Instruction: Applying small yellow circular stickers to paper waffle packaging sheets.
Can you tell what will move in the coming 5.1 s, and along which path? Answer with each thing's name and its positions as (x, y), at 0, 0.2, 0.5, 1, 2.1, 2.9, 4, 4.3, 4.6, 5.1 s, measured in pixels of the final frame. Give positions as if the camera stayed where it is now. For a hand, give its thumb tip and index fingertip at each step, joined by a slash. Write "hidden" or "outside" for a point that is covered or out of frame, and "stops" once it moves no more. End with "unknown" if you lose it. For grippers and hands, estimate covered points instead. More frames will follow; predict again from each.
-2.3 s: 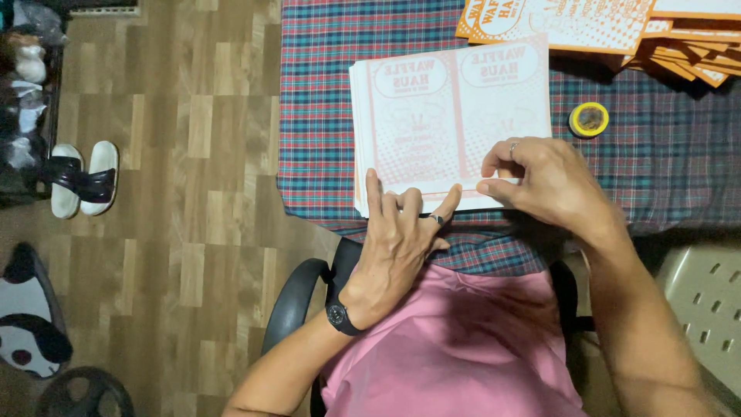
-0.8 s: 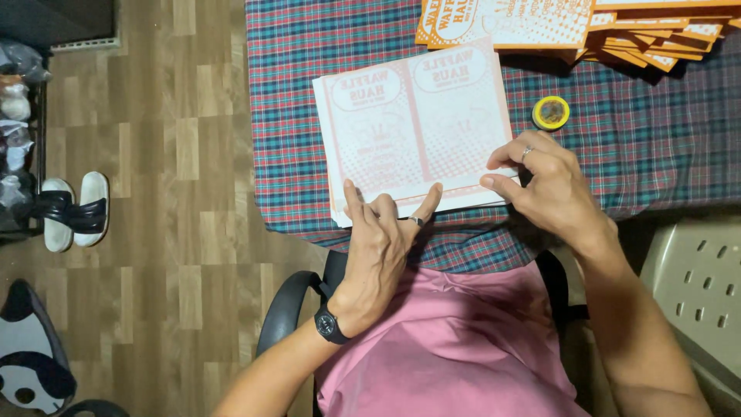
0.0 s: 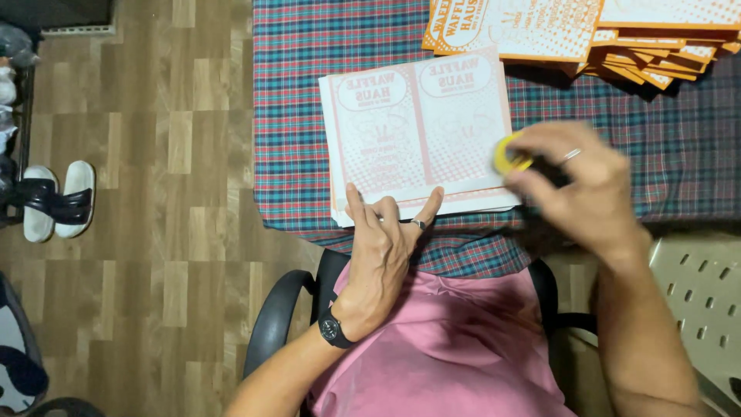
small round yellow container: (512, 154) (464, 188) (478, 194) (425, 196) (503, 180) (401, 199) (313, 183) (305, 188) stops
left hand: (373, 223)/(445, 186) (374, 223)/(445, 187) (379, 224)/(446, 188) (414, 237)/(408, 194) (405, 230)/(398, 197) (418, 224)/(410, 191) (320, 192)/(315, 173) (353, 201)/(354, 198) (353, 208)/(350, 214) (364, 199)/(364, 194)
right hand: (509, 168)/(516, 145) (468, 204)/(460, 183) (480, 206)/(473, 183) (421, 209)/(414, 186) (499, 190)/(504, 165) (429, 213)/(433, 203) (435, 209)/(435, 203) (434, 209)/(435, 202) (434, 212)/(435, 201) (423, 202)/(428, 187)

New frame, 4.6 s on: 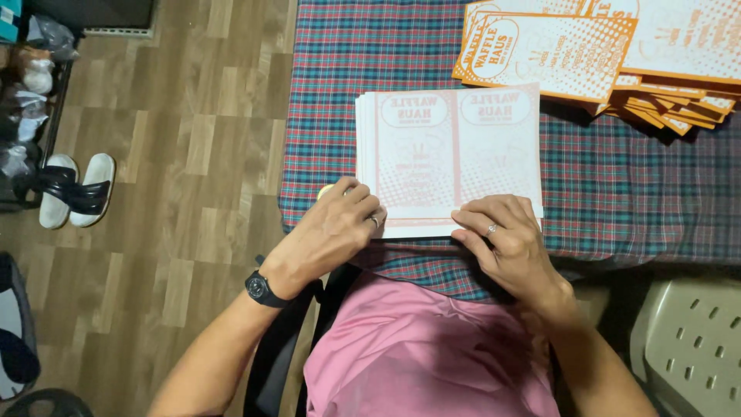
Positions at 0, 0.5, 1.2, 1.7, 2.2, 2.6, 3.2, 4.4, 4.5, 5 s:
orange and white Waffle Haus packaging sheet: (456, 153) (457, 150) (437, 148) (431, 141) stops
left hand: (376, 220)/(372, 225) (388, 212)/(388, 207) (425, 223)/(428, 212) (451, 224)/(456, 211) (457, 230)/(459, 222) (488, 221)/(475, 214) (482, 216)/(471, 211) (477, 211)/(468, 213) stops
right hand: (455, 230)/(456, 219) (445, 219)/(451, 206) (485, 185)/(480, 179) (493, 236)/(497, 223) (501, 221)/(500, 217) (498, 221)/(499, 221) (504, 213)/(506, 216) (499, 216)/(507, 214) (501, 215)/(511, 207) (423, 320)/(415, 328)

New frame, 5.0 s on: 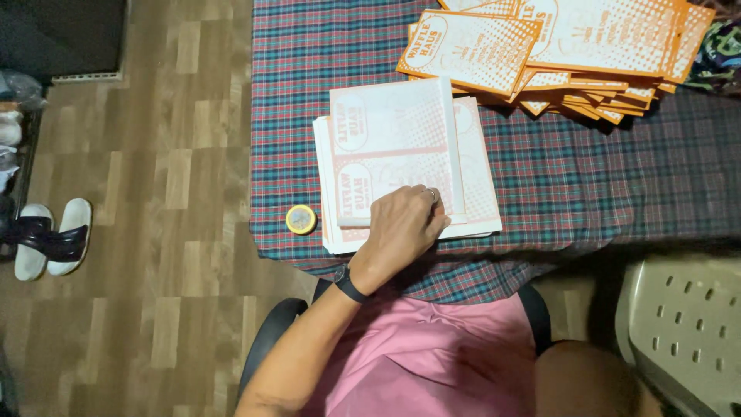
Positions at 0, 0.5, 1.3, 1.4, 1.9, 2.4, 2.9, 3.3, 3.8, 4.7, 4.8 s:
left hand: (442, 219)/(432, 219) (441, 216)/(432, 219) (442, 217)/(435, 218) (441, 216)/(435, 218) (446, 215)/(428, 214) (442, 219)/(433, 220) (443, 217)/(432, 218) (435, 225)/(424, 218) (386, 227)/(367, 226) (358, 220)/(341, 233) (358, 220)/(342, 232)

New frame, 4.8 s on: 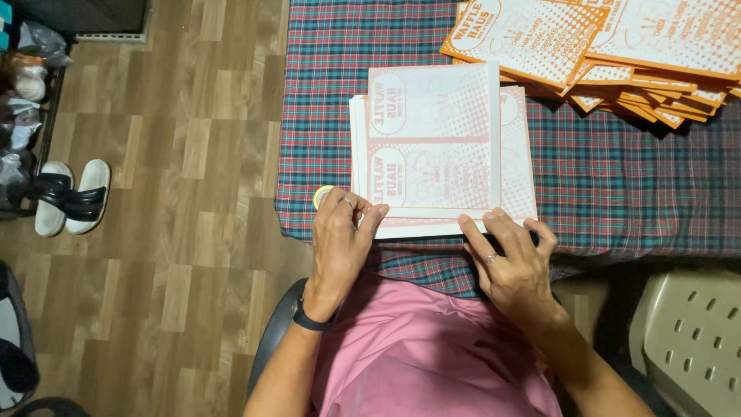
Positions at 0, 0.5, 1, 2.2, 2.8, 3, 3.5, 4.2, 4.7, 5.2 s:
small round yellow container: (325, 198) (325, 198) (325, 198) (341, 183) hidden hidden hidden hidden hidden hidden
orange and white Waffle Haus packaging sheet: (434, 140) (434, 140) (435, 141) (434, 141) (433, 142) (432, 142) (429, 140) (424, 158) (425, 150) (425, 143)
left hand: (387, 205)/(368, 217) (383, 209)/(380, 212) (420, 213)/(396, 225) (362, 198)/(362, 182) (358, 211)/(357, 199) (441, 223)/(444, 208) (461, 225)/(460, 208) (401, 232)/(409, 214) (454, 224)/(451, 205) (431, 209)/(430, 188)
right hand: (464, 243)/(460, 221) (465, 243)/(461, 218) (463, 243)/(461, 218) (464, 242)/(462, 219) (466, 243)/(462, 220) (466, 243)/(462, 221) (463, 248)/(490, 207) (463, 252)/(477, 216) (458, 246)/(475, 204) (455, 246)/(474, 204)

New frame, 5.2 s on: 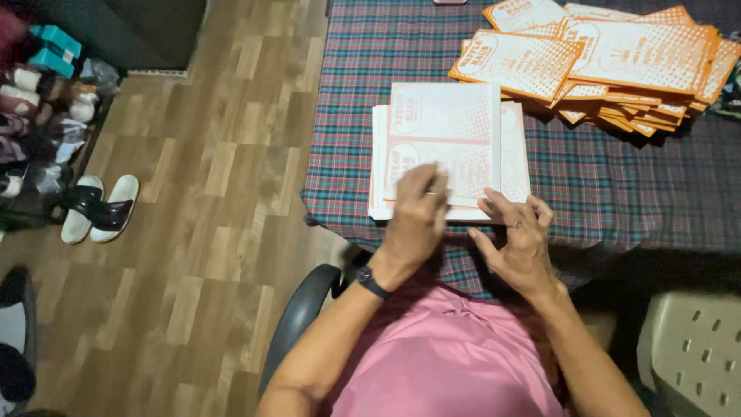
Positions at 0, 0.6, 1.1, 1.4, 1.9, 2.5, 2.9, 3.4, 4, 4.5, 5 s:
small round yellow container: hidden (447, 198) (454, 199) (460, 200) (469, 195) (473, 200) (536, 205) (582, 189) (588, 186) stops
orange and white Waffle Haus packaging sheet: (443, 141) (447, 146) (440, 143) (447, 144) (443, 141) (448, 141) (449, 142) (443, 147) (468, 237) (451, 248) (456, 225)
left hand: (448, 198)/(447, 179) (469, 214)/(471, 195) (496, 203)/(509, 201) (506, 205)/(522, 203) (501, 213)/(509, 198) (466, 237)/(458, 203) (469, 228)/(457, 202) (485, 212)/(490, 209) (521, 274)/(510, 281) (498, 220)/(498, 196) (473, 199)/(472, 192)
right hand: (469, 234)/(486, 192) (479, 233)/(490, 198) (494, 222)/(499, 200) (498, 223)/(521, 201) (495, 217)/(499, 203) (469, 213)/(477, 187) (529, 216)/(527, 194) (571, 207)/(585, 176) (519, 226)/(521, 216) (503, 244)/(495, 234) (506, 248)/(511, 236)

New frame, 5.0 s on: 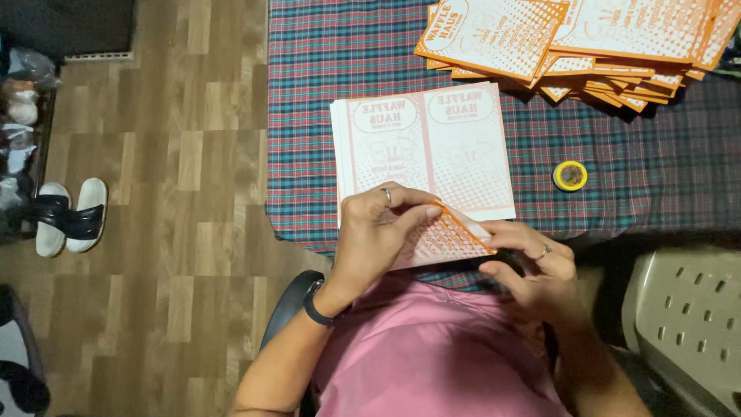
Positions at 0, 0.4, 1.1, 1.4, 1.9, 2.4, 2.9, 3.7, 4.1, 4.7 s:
small round yellow container: (570, 176) (570, 176) (570, 176) (570, 176) (570, 176) (570, 176) (570, 176) (570, 176) (568, 172) (511, 177)
orange and white Waffle Haus packaging sheet: (426, 240) (426, 255) (427, 250) (414, 264) (449, 123) (422, 153) (424, 149) stops
left hand: (441, 213)/(439, 205) (436, 216)/(432, 210) (438, 223)/(432, 215) (427, 223)/(420, 218) (418, 194)/(430, 189) (394, 219)/(406, 208) (401, 218)/(404, 213) (407, 208)/(411, 201) stops
right hand: (481, 259)/(486, 244) (484, 261)/(490, 260) (479, 256)/(490, 229) (482, 248)/(488, 234) (532, 183)/(525, 182) (461, 209)/(451, 206) (459, 208)/(451, 205) (507, 184)/(504, 177) (549, 175)/(562, 166) (495, 190)/(506, 183)

